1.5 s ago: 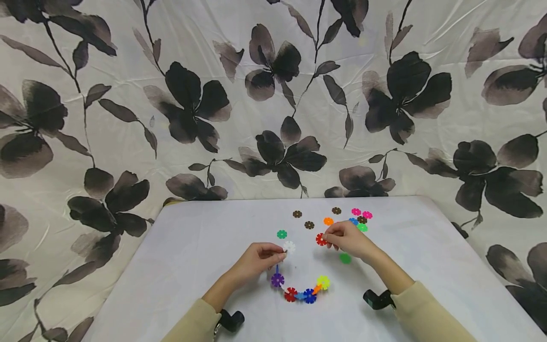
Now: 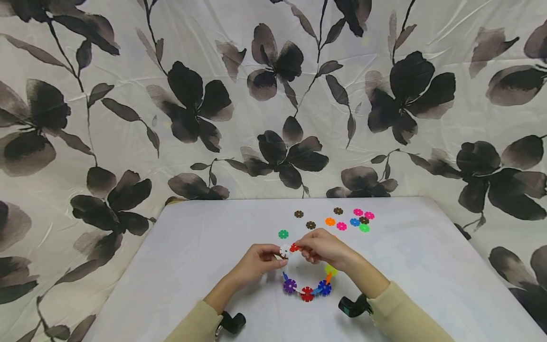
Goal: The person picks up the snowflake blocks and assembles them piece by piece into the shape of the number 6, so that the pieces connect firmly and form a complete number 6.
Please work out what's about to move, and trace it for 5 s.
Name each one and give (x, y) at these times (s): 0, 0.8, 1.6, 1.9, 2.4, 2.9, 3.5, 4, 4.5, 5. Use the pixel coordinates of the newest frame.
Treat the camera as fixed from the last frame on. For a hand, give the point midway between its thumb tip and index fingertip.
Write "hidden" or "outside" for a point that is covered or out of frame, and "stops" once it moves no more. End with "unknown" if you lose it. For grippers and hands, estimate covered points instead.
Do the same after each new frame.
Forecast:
pink snowflake block: (342, 226) (342, 226) (342, 226) (342, 226) (341, 227) (340, 232) (327, 235) (319, 237) (311, 239) (305, 242)
right hand: (288, 247) (289, 249) (315, 237) (336, 227) (334, 227) (333, 233) (319, 236) (312, 238) (306, 241) (299, 244)

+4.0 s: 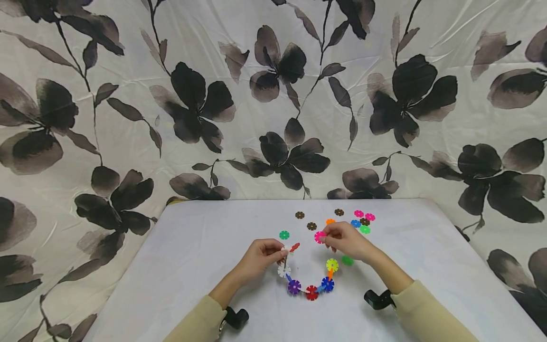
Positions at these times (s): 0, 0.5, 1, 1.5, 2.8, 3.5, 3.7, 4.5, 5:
pink snowflake block: (320, 237) (313, 240) (307, 243) (304, 243) stops
right hand: (313, 239) (307, 241) (300, 245) (299, 244) stops

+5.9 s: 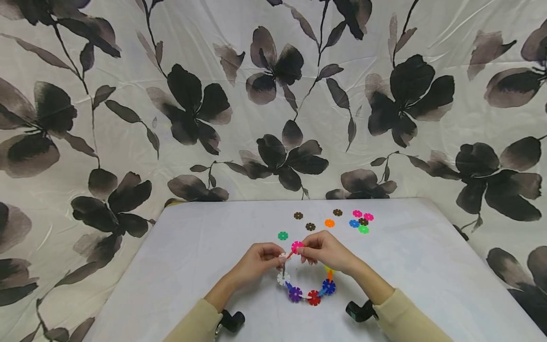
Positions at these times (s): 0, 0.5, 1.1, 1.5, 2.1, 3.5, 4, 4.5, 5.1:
red snowflake block: (290, 256) (286, 258) (281, 262) stops
pink snowflake block: (297, 247) (294, 250) (287, 252) stops
brown snowflake block: (363, 221) (363, 221) (363, 221) (363, 221) (363, 221) (353, 232) (329, 234) (310, 244) (303, 250)
right hand: (290, 251) (286, 252) (302, 242) (332, 226) (361, 220) (345, 232) (321, 234) (304, 245) (297, 252)

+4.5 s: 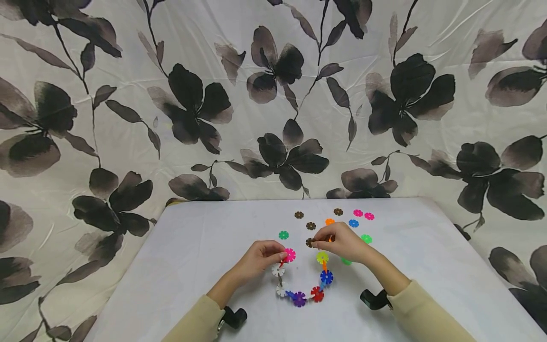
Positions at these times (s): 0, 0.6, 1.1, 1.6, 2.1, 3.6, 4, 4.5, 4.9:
brown snowflake block: (310, 243) (303, 250) (301, 254) stops
right hand: (304, 244) (298, 251) (295, 256) (294, 255) (295, 255) (294, 257) (293, 258) stops

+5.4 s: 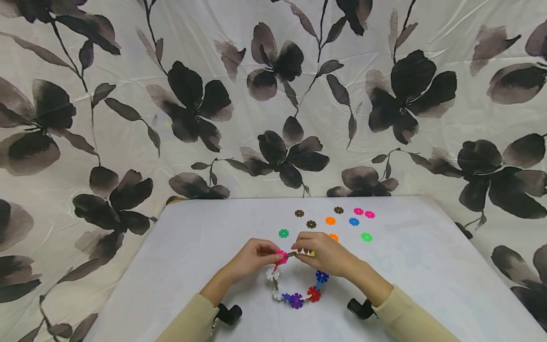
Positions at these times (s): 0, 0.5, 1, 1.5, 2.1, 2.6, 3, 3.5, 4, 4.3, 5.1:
light blue snowflake block: (354, 221) (354, 221) (354, 221) (352, 223) (356, 223) (349, 224) (330, 229) (309, 243) (301, 250) (298, 251) (294, 252)
right hand: (286, 254) (325, 224) (348, 219) (346, 221) (346, 224) (339, 221) (322, 229) (302, 244) (295, 252) (292, 254) (289, 255)

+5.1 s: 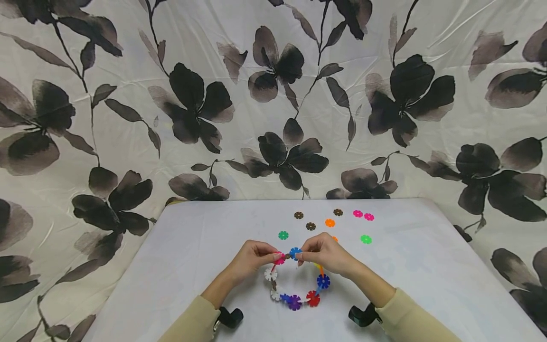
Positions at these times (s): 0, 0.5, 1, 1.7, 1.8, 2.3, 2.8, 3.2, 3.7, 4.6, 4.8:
pink snowflake block: (279, 259) (278, 260) (275, 256) stops
pink snowflake block: (369, 217) (369, 217) (369, 217) (369, 217) (369, 217) (367, 216) (365, 215) (363, 221) (343, 228) (302, 249) (300, 249)
right hand: (289, 257) (287, 258) (284, 257) (300, 239) (308, 233) (349, 208) (356, 215) (356, 222) (331, 226) (292, 244) (290, 244)

